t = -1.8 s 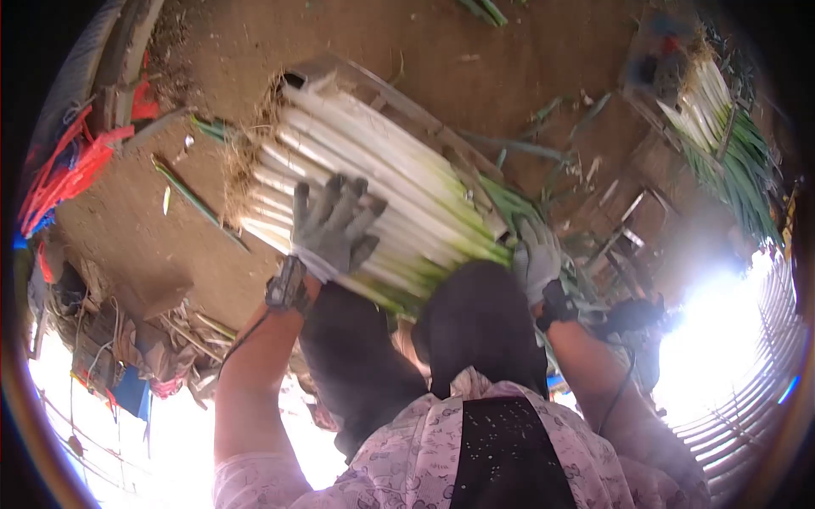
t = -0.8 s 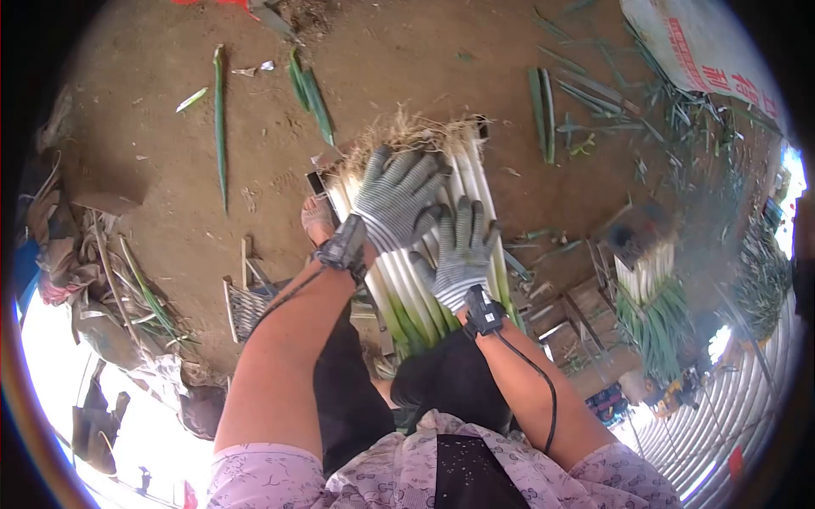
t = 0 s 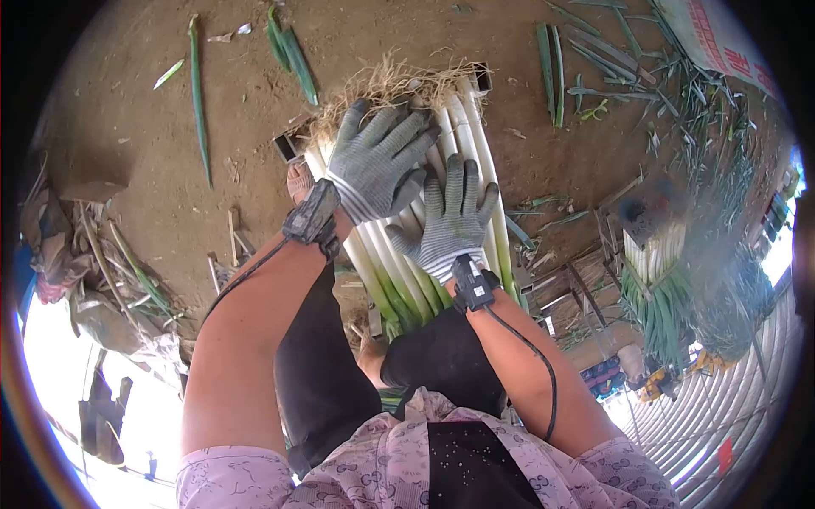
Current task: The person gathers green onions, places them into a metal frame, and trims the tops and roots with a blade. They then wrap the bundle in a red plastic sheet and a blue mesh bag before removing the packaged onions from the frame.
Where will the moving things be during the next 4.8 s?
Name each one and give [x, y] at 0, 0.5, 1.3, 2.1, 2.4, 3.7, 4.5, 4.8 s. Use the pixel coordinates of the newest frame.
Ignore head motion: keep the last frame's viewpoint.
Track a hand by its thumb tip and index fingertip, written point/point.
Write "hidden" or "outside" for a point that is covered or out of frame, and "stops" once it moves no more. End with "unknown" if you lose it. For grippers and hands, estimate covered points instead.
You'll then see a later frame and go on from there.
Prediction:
small folding stool with woven seat: [229, 270] [229, 270] [229, 270] [217, 272] [199, 299] [328, 403] hidden hidden
long flat metal bar: hidden hidden hidden hidden hidden [505, 346] [516, 336] [544, 326]
left hand: [415, 172]/[435, 131] [415, 222]/[441, 192] [458, 293]/[490, 278] [452, 287]/[480, 279] [455, 291]/[484, 285] [448, 286]/[488, 276] [446, 284]/[481, 274] [477, 289]/[505, 280]
right hand: [398, 224]/[428, 173] [416, 220]/[440, 185] [444, 310]/[495, 300] [255, 315]/[258, 313] [235, 325]/[241, 313] [588, 329]/[586, 321] [597, 277]/[575, 286] [602, 276]/[586, 278]

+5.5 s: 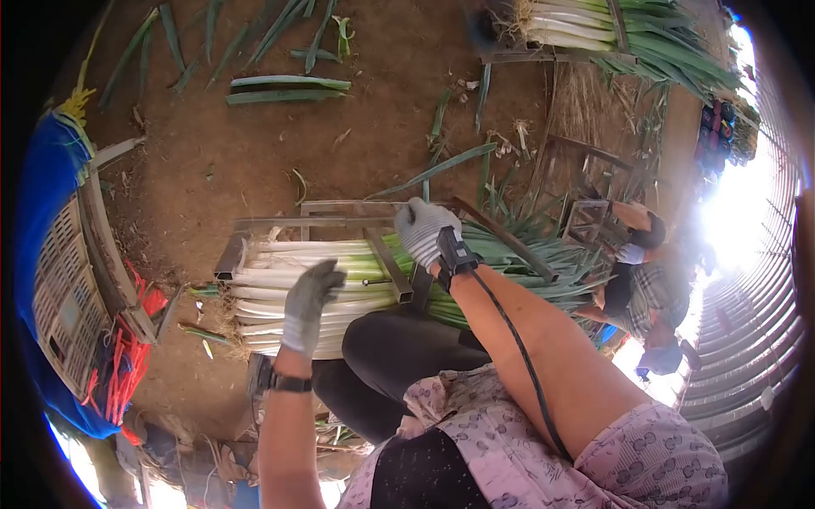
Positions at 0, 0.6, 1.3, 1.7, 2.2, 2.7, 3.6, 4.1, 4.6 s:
left hand: [317, 269]/[331, 259] [350, 232]/[362, 234] [349, 229]/[368, 233] [355, 227]/[374, 232] [348, 228]/[368, 233] [349, 228]/[368, 235] [357, 226]/[376, 231] [365, 226]/[377, 225] [287, 316]/[275, 290]

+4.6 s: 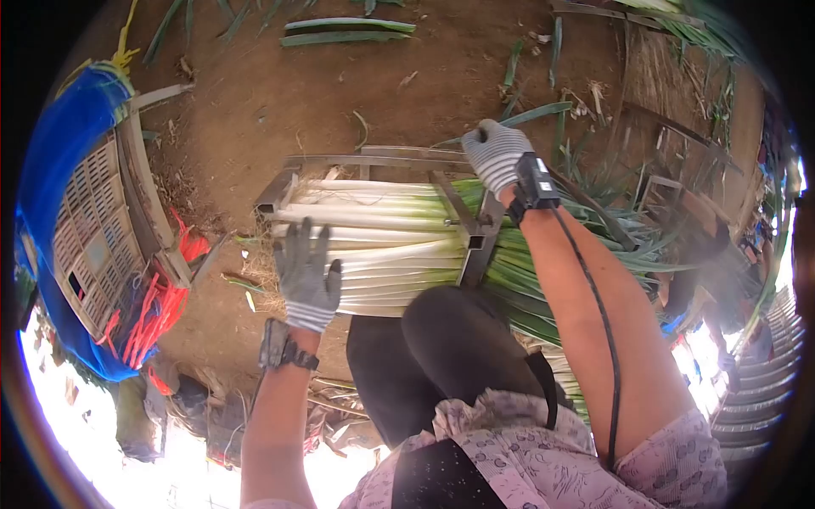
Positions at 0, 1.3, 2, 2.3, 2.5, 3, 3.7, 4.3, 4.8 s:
long flat metal bar: [483, 244] [457, 294] stops
metal end plate with red paint: [275, 193] [275, 193] [275, 193] [275, 193] [295, 236] [303, 233] hidden hidden hidden
left hand: [331, 254]/[320, 222] [332, 234]/[324, 206] [326, 270]/[312, 241] [242, 286]/[226, 269] [220, 274]/[212, 268] [256, 254]/[251, 248] [227, 298]/[228, 285] [120, 398]/[113, 394] [121, 384]/[117, 381]
right hand: [474, 134]/[481, 138] [348, 225]/[353, 205] [342, 226]/[345, 207] [345, 172]/[353, 160] [308, 155]/[310, 136] [301, 143]/[309, 134] [208, 256]/[212, 239] [53, 348]/[50, 336] [98, 393]/[90, 388]

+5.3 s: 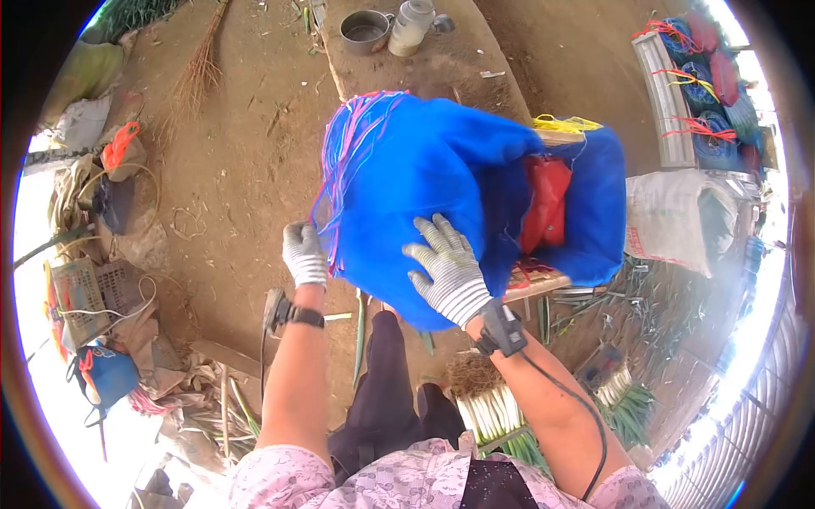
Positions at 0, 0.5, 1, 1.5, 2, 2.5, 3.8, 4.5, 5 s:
blue mesh bag with red drawstring: [388, 210] [622, 285] [642, 335] [587, 306] [676, 342] [585, 329] [526, 310] stops
blue mesh bag with red drawstring: hidden hidden [407, 206] [408, 208] [658, 301] [592, 324] [526, 310] stops
red plastic bag: [545, 201] [545, 201] [545, 201] [545, 201] [545, 201] [536, 199] [523, 205] [527, 208] [532, 201]
left hand: [313, 226]/[312, 224] [434, 282]/[434, 270] [356, 222]/[352, 215] [359, 234]/[358, 222] [419, 240]/[424, 227] [561, 222]/[562, 217] [536, 225]/[532, 223] [545, 225]/[540, 215] [532, 226]/[529, 222]
right hand: [415, 275]/[411, 246] [659, 301]/[657, 296] [586, 330]/[599, 314] [531, 286]/[550, 271] [698, 346]/[694, 339] [556, 349]/[560, 346] [571, 232]/[574, 225] [554, 237]/[549, 235] [548, 226]/[554, 220]

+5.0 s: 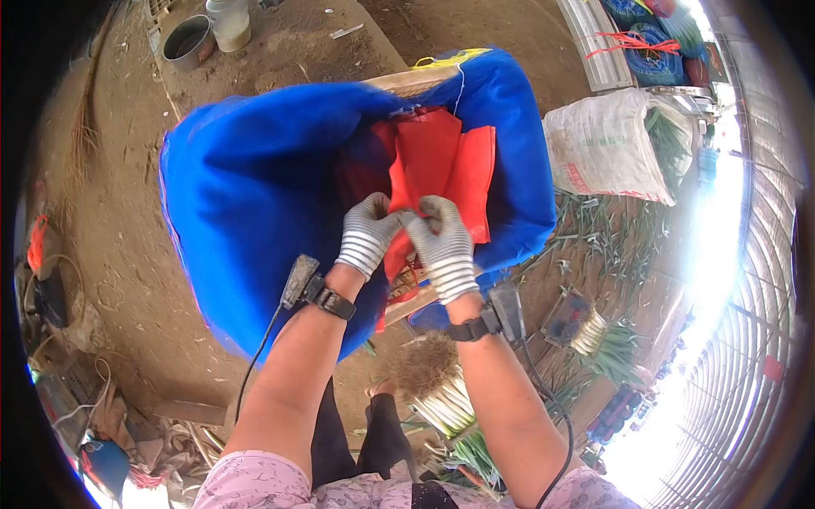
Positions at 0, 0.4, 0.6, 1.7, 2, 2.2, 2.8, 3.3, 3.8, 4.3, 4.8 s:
red plastic bag: [418, 172] [421, 170] [417, 174] [332, 264] [291, 292] [304, 341] outside outside outside outside outside
left hand: [403, 215]/[398, 211] [417, 220]/[405, 216] [419, 225]/[407, 221] [216, 273]/[234, 254] [174, 350]/[186, 331] [225, 419]/[235, 402] [426, 498]/[442, 469] outside outside outside outside
right hand: [418, 215]/[428, 201] [436, 206]/[429, 203] [428, 203]/[425, 206] [414, 241]/[415, 207] [416, 301]/[415, 287] [392, 395]/[379, 385] outside/[524, 507] outside outside stops

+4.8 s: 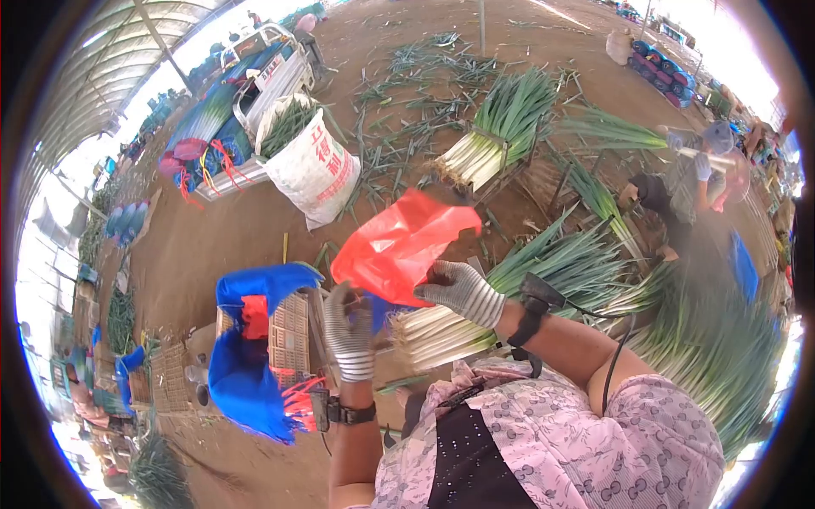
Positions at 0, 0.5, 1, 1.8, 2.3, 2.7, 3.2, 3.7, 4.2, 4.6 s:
red plastic bag: [401, 248] [454, 269] [429, 263] [444, 241] [435, 252] [448, 251] [443, 253] [444, 253] [457, 248] [464, 243]
left hand: [365, 299]/[349, 284] [425, 289]/[423, 280] [427, 287]/[426, 278] [449, 288]/[447, 282] [435, 285]/[434, 276] [427, 290]/[427, 280] [432, 294]/[433, 285] [436, 290]/[431, 279] [428, 288]/[430, 284] [433, 289]/[435, 286]
right hand: [418, 291]/[416, 284] [442, 258]/[436, 278] [447, 252]/[442, 265] [459, 250]/[454, 260] [455, 274]/[449, 272] [460, 274]/[455, 274] [447, 289]/[441, 278] [454, 279]/[456, 279] [448, 274]/[448, 274] [443, 295]/[445, 281]

